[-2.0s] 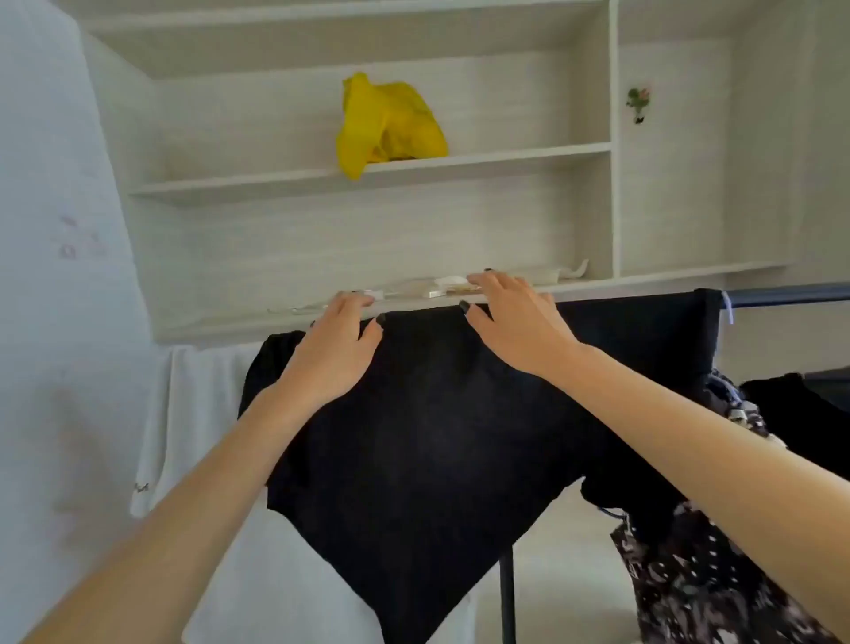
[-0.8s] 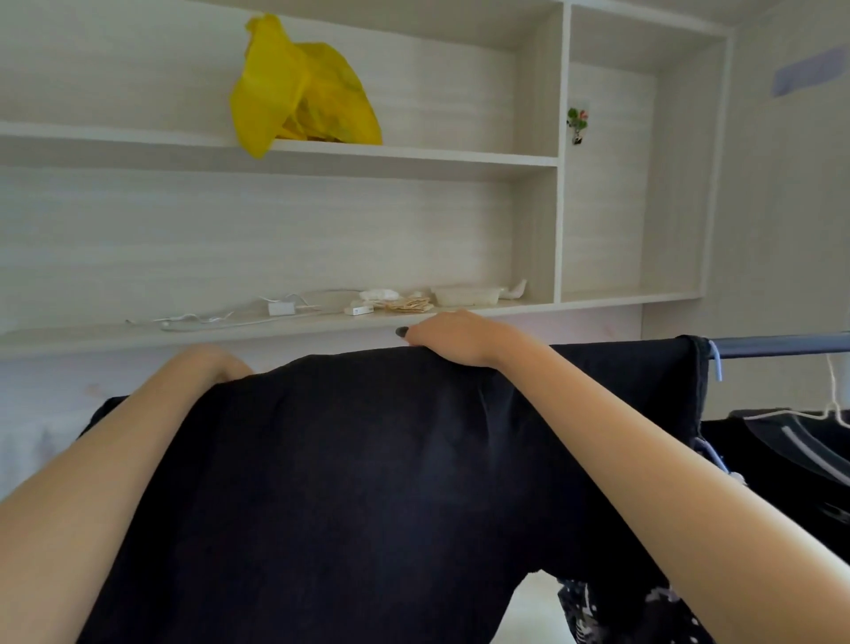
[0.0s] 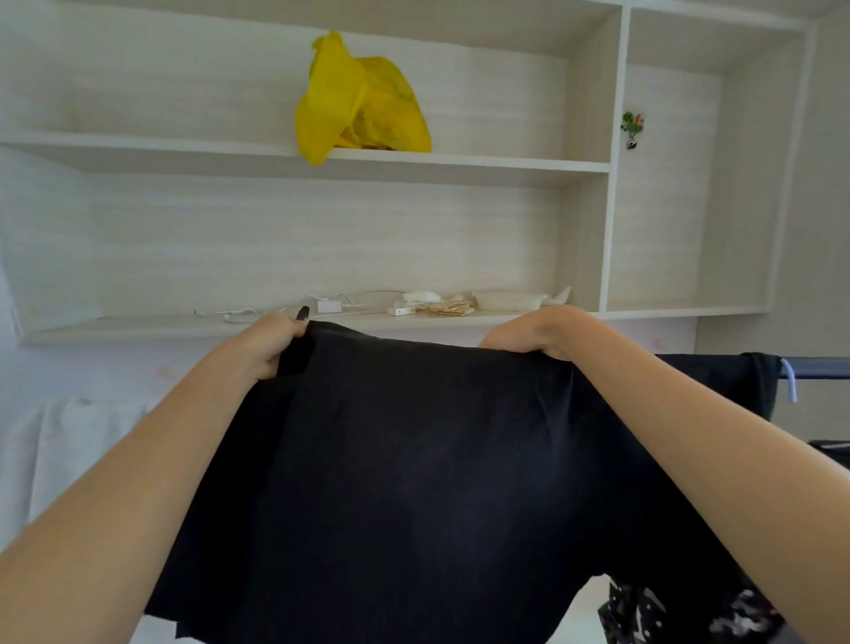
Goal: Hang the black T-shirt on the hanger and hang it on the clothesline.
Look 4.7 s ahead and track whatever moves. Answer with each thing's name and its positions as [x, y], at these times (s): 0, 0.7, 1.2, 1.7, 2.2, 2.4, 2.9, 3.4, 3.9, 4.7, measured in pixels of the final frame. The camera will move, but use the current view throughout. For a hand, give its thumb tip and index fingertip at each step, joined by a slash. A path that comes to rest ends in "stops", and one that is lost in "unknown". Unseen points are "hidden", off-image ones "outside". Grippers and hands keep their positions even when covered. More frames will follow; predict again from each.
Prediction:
black T-shirt: [425, 485] [446, 482] [400, 480] [445, 452] [474, 439] [483, 443] [552, 589] outside outside outside
blue hanger: hidden hidden hidden [475, 218] [503, 131] [534, 74] outside [703, 505] [771, 590] [700, 397]
left hand: [313, 331]/[318, 337] [310, 320]/[315, 320] [300, 325]/[307, 331] [312, 298]/[307, 304] [429, 175]/[426, 192] [437, 124]/[434, 142] [460, 10]/[468, 100] [475, 597]/outside outside/[736, 602] [698, 429]/[711, 419]
right hand: [476, 374]/[485, 395] [636, 377]/[647, 373] [605, 376]/[618, 386] [629, 252]/[639, 274] [700, 216]/[711, 250] [741, 191]/[762, 237] outside unknown

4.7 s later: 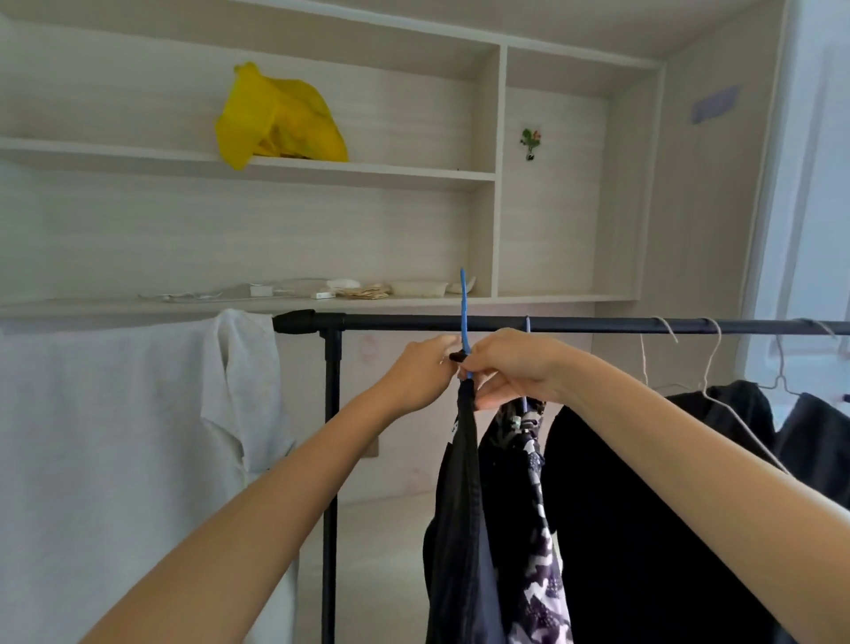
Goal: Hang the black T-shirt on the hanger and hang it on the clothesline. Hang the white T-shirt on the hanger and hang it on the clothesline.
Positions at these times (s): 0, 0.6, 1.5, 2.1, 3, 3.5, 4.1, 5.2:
black T-shirt: [462, 531] [442, 530] [439, 500] stops
blue hanger: [465, 339] [457, 386] hidden hidden [460, 381] stops
white T-shirt: [133, 465] [133, 465] [169, 445] [200, 446] [159, 441] [199, 619] outside outside
white wire hanger: hidden hidden hidden hidden [154, 243] [216, 360] [362, 448] [121, 559]
left hand: [450, 357]/[471, 353] [424, 308]/[423, 328] [99, 345]/[82, 361] [114, 354]/[104, 350] [100, 255]/[115, 277] [165, 376]/[170, 408] [340, 456]/[334, 498] [98, 608]/outside
right hand: [464, 370]/[462, 378] [447, 339]/[450, 356] [220, 329]/[251, 333] [258, 337]/[284, 338] [243, 278]/[254, 289] [281, 411]/[304, 424] [368, 542]/[398, 555] [238, 619]/[221, 642]

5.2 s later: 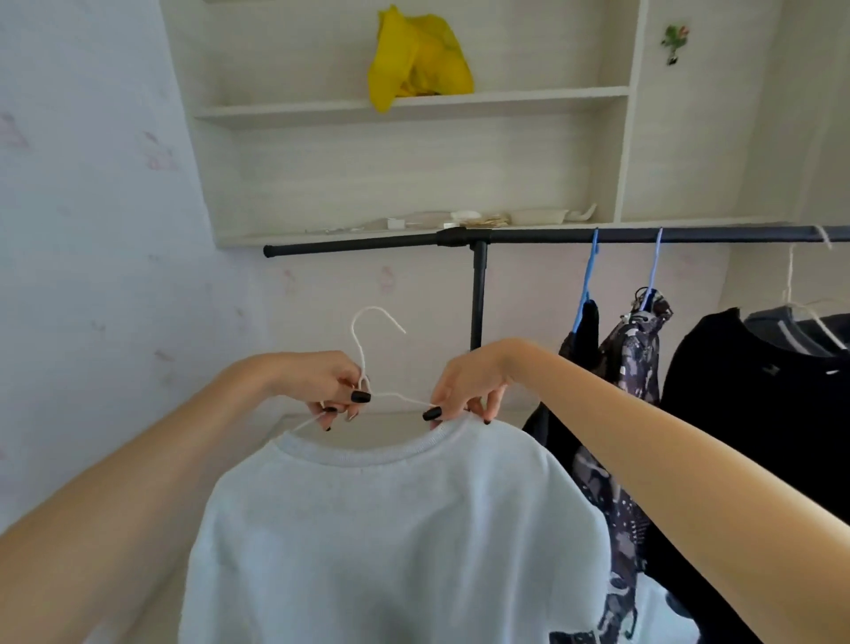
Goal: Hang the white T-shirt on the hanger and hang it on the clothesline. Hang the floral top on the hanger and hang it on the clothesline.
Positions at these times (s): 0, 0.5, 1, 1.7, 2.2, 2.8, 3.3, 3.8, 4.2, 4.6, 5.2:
white T-shirt: [398, 544] [289, 563] [466, 490] [534, 390] [513, 385] [486, 399] stops
white wire hanger: [364, 381] [344, 371] [499, 322] [530, 270] [539, 215] [524, 287] stops
floral patterned top: [627, 425] [627, 425] [627, 425] [627, 425] [627, 425] [723, 385] [735, 354] [716, 404] [723, 485] [723, 511] [800, 436]
lavender hanger: [649, 285] [649, 285] [649, 285] [649, 285] [649, 285] [656, 286] [668, 260] [672, 304] [691, 364] [696, 397] [712, 293]
left hand: [366, 398]/[349, 414] [341, 383]/[321, 414] [505, 322]/[506, 350] [535, 276]/[542, 290] [549, 231]/[543, 225] [641, 319]/[640, 326] [661, 279]/[663, 293] [657, 322]/[654, 331] [648, 386]/[666, 392] [657, 409]/[660, 413] [714, 317]/[722, 327]
right hand: [445, 414]/[434, 427] [384, 409]/[399, 418] [515, 331]/[511, 340] [547, 276]/[528, 269] [571, 262]/[557, 270] [687, 295]/[664, 284] [694, 281]/[679, 251] [690, 305]/[671, 295] [713, 371]/[743, 376] [742, 410]/[749, 413] [724, 308]/[741, 318]

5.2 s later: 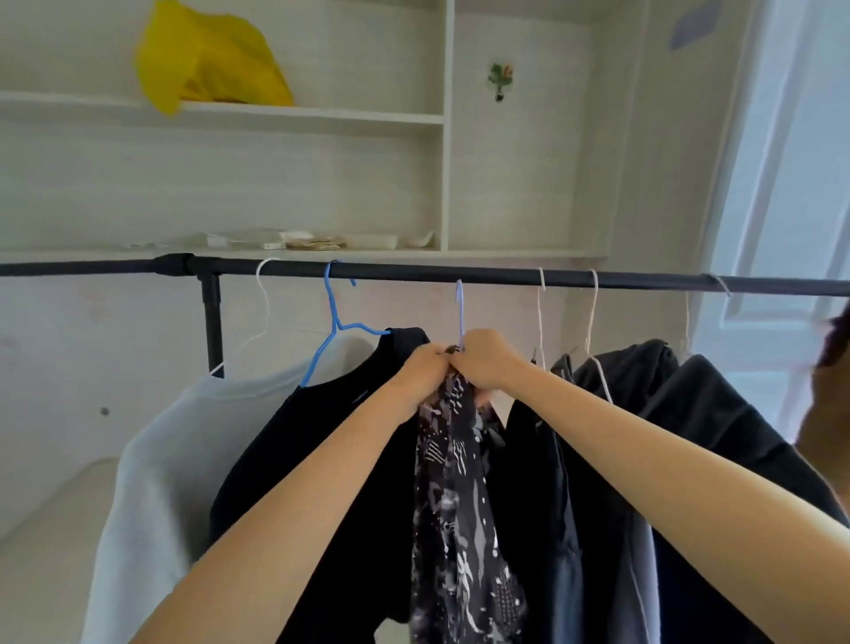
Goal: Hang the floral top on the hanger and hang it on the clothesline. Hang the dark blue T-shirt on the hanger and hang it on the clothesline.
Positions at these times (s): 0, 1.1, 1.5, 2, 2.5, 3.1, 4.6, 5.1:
floral patterned top: [461, 511] [393, 495] [393, 436] stops
lavender hanger: [461, 335] [428, 297] [395, 331] stops
dark blue T-shirt: [538, 518] [538, 518] [507, 504] [531, 488] [495, 514] [429, 615] outside [519, 554]
pale pink wire hanger: [541, 345] [541, 345] [545, 327] [532, 314] [524, 404] [514, 418] [532, 430] [488, 311]
gray T-shirt: [618, 538] [618, 538] [618, 538] [589, 506] [600, 517] [650, 584] [650, 584] [634, 543]
pale pink wire hanger: [588, 351] [588, 351] [588, 351] [591, 328] [584, 344] [594, 349] [594, 349] [602, 340]
left hand: [452, 362]/[466, 372] [413, 301]/[422, 278] [550, 376]/[536, 383] [534, 328]/[549, 338] [519, 420]/[536, 438] [477, 447]/[483, 466] [517, 476]/[531, 513] [478, 326]/[499, 333]
right hand: [455, 353]/[459, 366] [440, 334]/[438, 342] [549, 335]/[547, 341] [565, 354]/[572, 336] [557, 392]/[565, 366] [516, 444]/[503, 424] [541, 477]/[522, 467] [588, 376]/[567, 366]

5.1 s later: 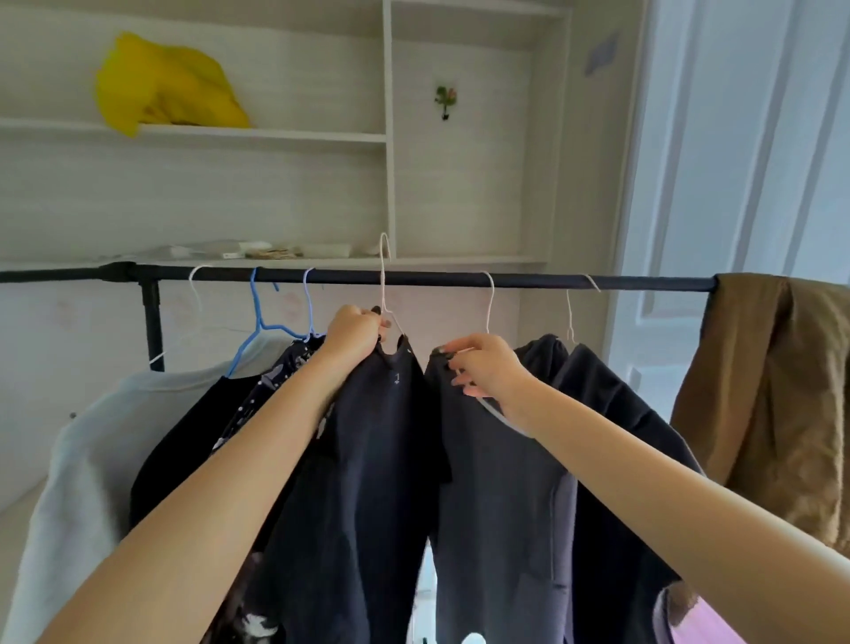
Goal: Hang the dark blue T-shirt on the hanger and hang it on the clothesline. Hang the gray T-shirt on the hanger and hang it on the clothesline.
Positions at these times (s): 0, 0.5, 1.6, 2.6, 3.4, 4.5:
dark blue T-shirt: [359, 498] [391, 480] [280, 499] [260, 453] stops
pale pink wire hanger: [384, 308] [377, 335] [308, 331] [317, 333] stops
gray T-shirt: [502, 505] [495, 489] [366, 486] [348, 469] stops
pale pink wire hanger: [487, 332] [481, 336] [345, 336] stops
dark gray hooded top: [618, 465] [618, 465] [618, 465] [596, 457] [523, 471] [415, 475]
pale wire hanger: [571, 332] [571, 332] [571, 332] [557, 305] [499, 328] [419, 335]
left hand: [371, 320]/[388, 326] [372, 345]/[380, 353] [294, 355]/[309, 365] [519, 352]/[517, 342] [487, 343]/[480, 367] [411, 350]/[411, 362]
right hand: [459, 360]/[443, 353] [489, 380]/[486, 380] [342, 358]/[339, 370] [618, 349]/[608, 360] [575, 341]/[557, 343] [428, 378]/[424, 367]

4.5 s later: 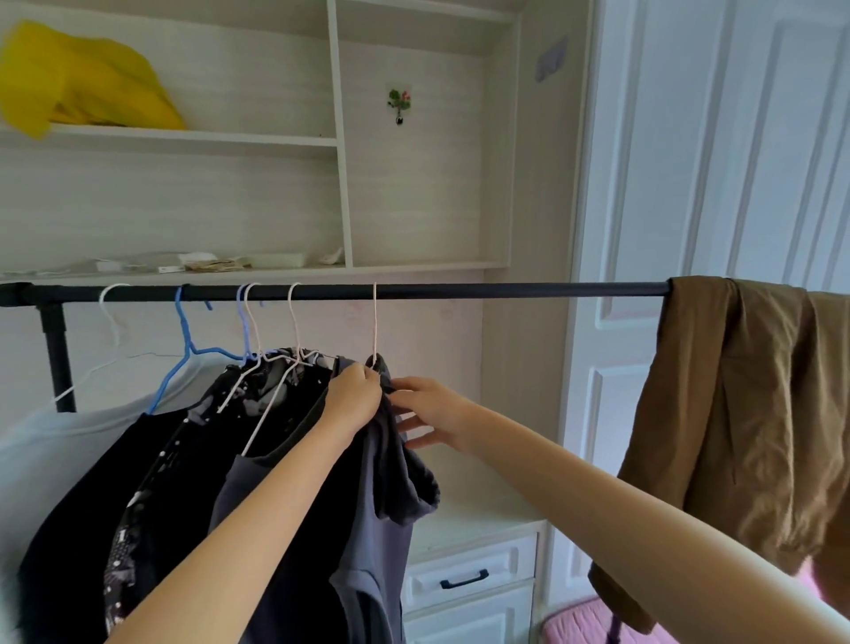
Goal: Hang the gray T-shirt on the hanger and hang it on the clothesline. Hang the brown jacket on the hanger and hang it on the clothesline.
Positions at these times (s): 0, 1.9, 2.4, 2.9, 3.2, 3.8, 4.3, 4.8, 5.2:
brown jacket: [744, 425] [822, 366] [830, 373] outside outside outside outside [846, 378] [845, 376]
right hand: [384, 401]/[380, 388] [825, 307]/[804, 302] [835, 312]/[815, 308] outside/[839, 309] outside/[842, 301] [820, 281]/[814, 313] [826, 283]/[842, 310] [826, 282]/[827, 313] [824, 284]/[841, 310]

